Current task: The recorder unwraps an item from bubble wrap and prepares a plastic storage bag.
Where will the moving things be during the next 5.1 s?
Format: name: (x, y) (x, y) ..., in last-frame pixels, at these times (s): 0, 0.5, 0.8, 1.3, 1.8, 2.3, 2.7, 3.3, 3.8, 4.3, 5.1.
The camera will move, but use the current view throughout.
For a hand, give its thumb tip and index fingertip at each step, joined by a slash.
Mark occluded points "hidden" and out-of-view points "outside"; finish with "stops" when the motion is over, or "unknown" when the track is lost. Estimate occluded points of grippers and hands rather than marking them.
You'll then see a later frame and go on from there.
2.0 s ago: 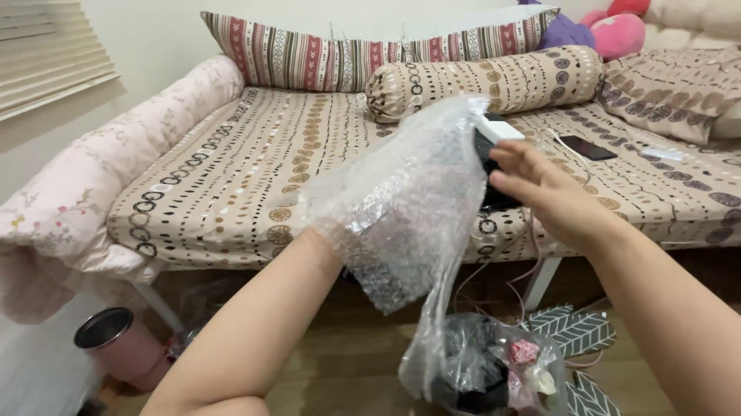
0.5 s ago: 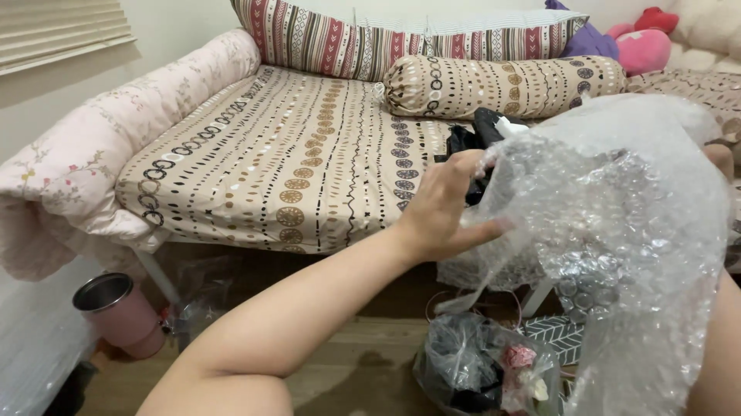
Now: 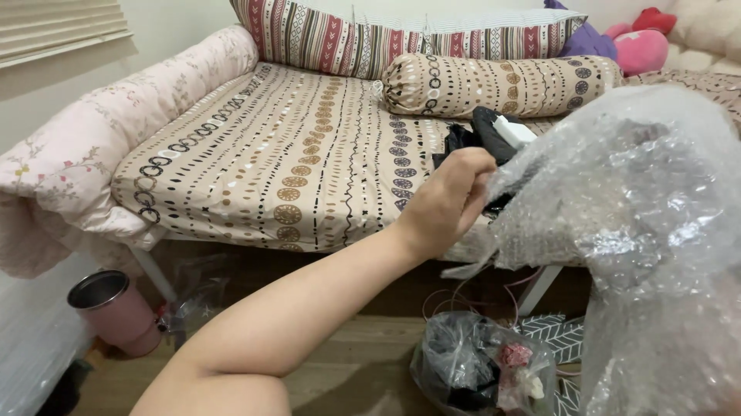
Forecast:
bubble wrap sheet: (631, 225) (629, 215) (608, 203) (558, 220) (473, 223) (465, 213) (465, 207) (458, 195) (477, 198) (470, 202) (464, 195)
left hand: (485, 184)/(485, 155) (461, 168)/(480, 147) (497, 193)/(475, 144) (506, 182)/(437, 104) (433, 135)/(435, 128) (432, 128)/(440, 129) (432, 116)/(457, 121) (371, 82)/(435, 87) (419, 189)/(432, 165) (413, 176)/(421, 151) (404, 157)/(378, 111)

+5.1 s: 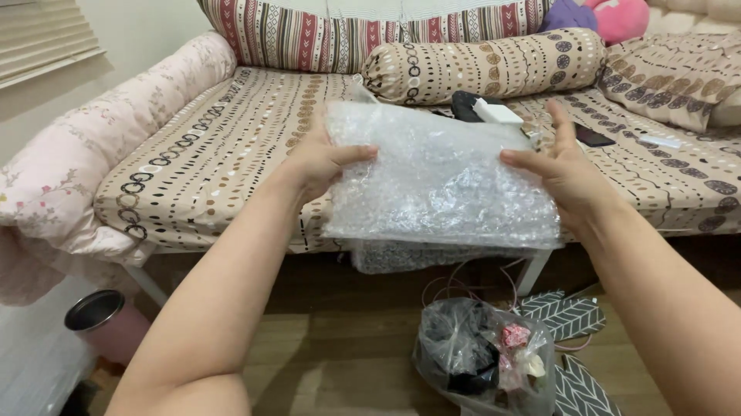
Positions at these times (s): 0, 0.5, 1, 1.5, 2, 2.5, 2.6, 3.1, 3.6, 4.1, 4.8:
bubble wrap sheet: (442, 183) (436, 174) (445, 184) (431, 180) (453, 184) (460, 182) (461, 180) (464, 191) (428, 179) (467, 59) (497, 116)
white charger with pink cable: (498, 113) (498, 113) (498, 113) (498, 113) (498, 113) (498, 113) (498, 113) (498, 113) (498, 113) (500, 112) (512, 46)
left hand: (375, 151)/(347, 107) (380, 191)/(390, 111) (381, 192)/(378, 138) (414, 180)/(413, 151) (436, 185)/(394, 135) (434, 204)/(412, 155) (436, 196)/(416, 160) (422, 199)/(426, 183) (381, 201)/(370, 155) (438, 93)/(433, 75) (494, 141)/(471, 120)
right hand: (510, 155)/(540, 108) (486, 193)/(499, 118) (488, 183)/(499, 154) (489, 151)/(573, 96) (467, 181)/(448, 159) (481, 169)/(463, 176) (487, 163)/(470, 166) (475, 203)/(466, 183) (437, 189)/(427, 189) (490, 125)/(508, 103) (498, 77)/(519, 49)

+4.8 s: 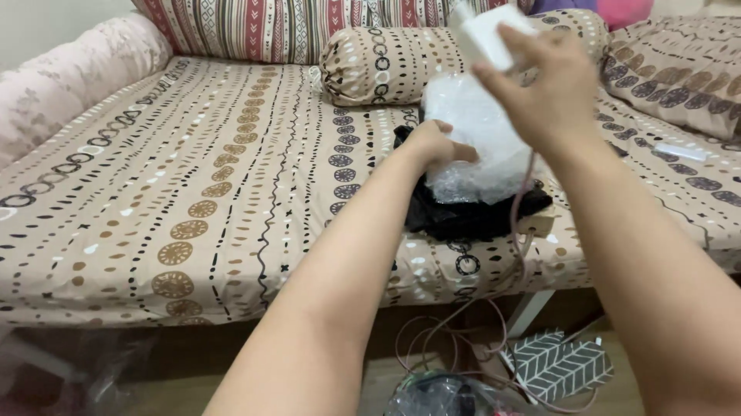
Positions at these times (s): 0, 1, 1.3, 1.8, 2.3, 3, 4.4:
white charger with pink cable: (498, 35) (464, 127) (483, 135) stops
clear plastic zip bag: (61, 402) (61, 402) (61, 402) (61, 402) (61, 402) (185, 385) (448, 402)
left hand: (474, 159)/(446, 129) (299, 243)/(289, 205) (271, 341)/(273, 330) outside/(297, 399) outside/(171, 404) (221, 380)/(224, 378) (282, 331)/(286, 298)
right hand: (478, 78)/(508, 39) (440, 163)/(456, 131) (358, 263)/(356, 232) (285, 317)/(282, 270) (221, 328)/(217, 275) (226, 334)/(199, 290) (525, 229)/(515, 226)

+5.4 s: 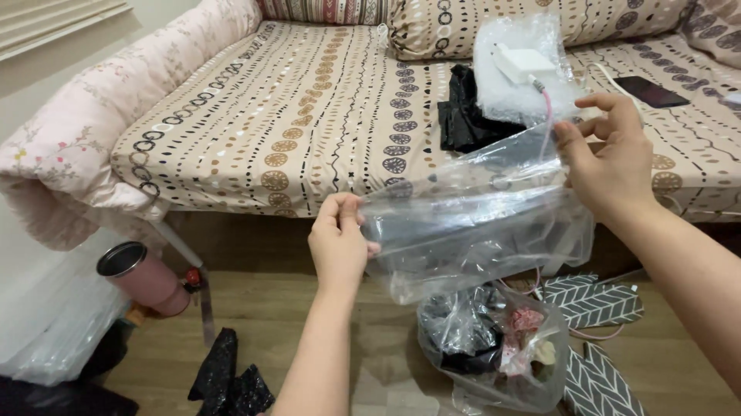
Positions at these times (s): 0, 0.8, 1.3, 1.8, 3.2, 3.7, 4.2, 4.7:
clear plastic zip bag: (477, 220) (473, 191) (454, 169) (468, 170) (441, 184) (411, 202) (403, 185) (457, 226)
left hand: (353, 199)/(364, 202) (356, 199)/(359, 192) (355, 206)/(351, 179) (381, 245)/(369, 192) (353, 225)/(344, 192) (331, 193)/(305, 166) (289, 176)/(310, 170) (377, 237)/(373, 216)
right hand: (561, 124)/(577, 106) (590, 100)/(592, 98) (542, 155)/(529, 143) (563, 136)/(577, 120) (546, 161)/(548, 159) (514, 193)/(506, 192) (514, 192)/(510, 195) (524, 179)/(519, 182)

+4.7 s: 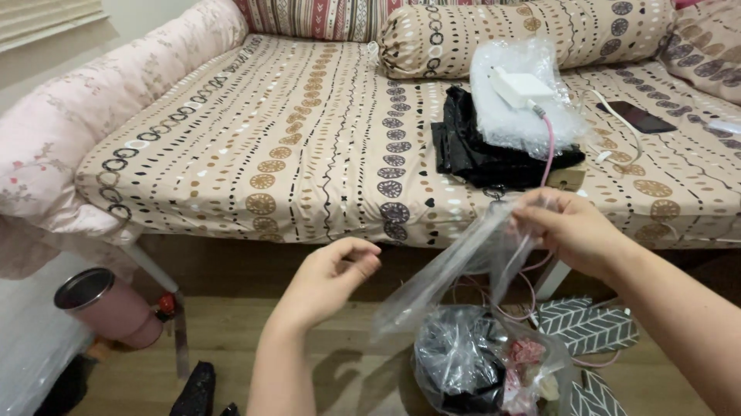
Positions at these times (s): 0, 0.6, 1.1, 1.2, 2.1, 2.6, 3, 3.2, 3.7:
clear plastic zip bag: (463, 263) (446, 241) (436, 257) (441, 257) (435, 239) (406, 251) (420, 237) (417, 241) (391, 229)
left hand: (375, 270)/(369, 246) (360, 244)/(361, 228) (401, 239)/(394, 225) (378, 235)/(379, 227) (340, 215)/(357, 205) (341, 217)/(349, 210) (347, 212)/(354, 205) (371, 226)/(369, 200) (361, 226)/(352, 187)
right hand: (523, 209)/(518, 212) (527, 209)/(522, 208) (466, 243)/(458, 219) (489, 208)/(472, 213) (519, 147)/(496, 166) (468, 225)/(457, 217) (483, 200)/(476, 199) (466, 227)/(459, 201) (469, 206)/(466, 189)

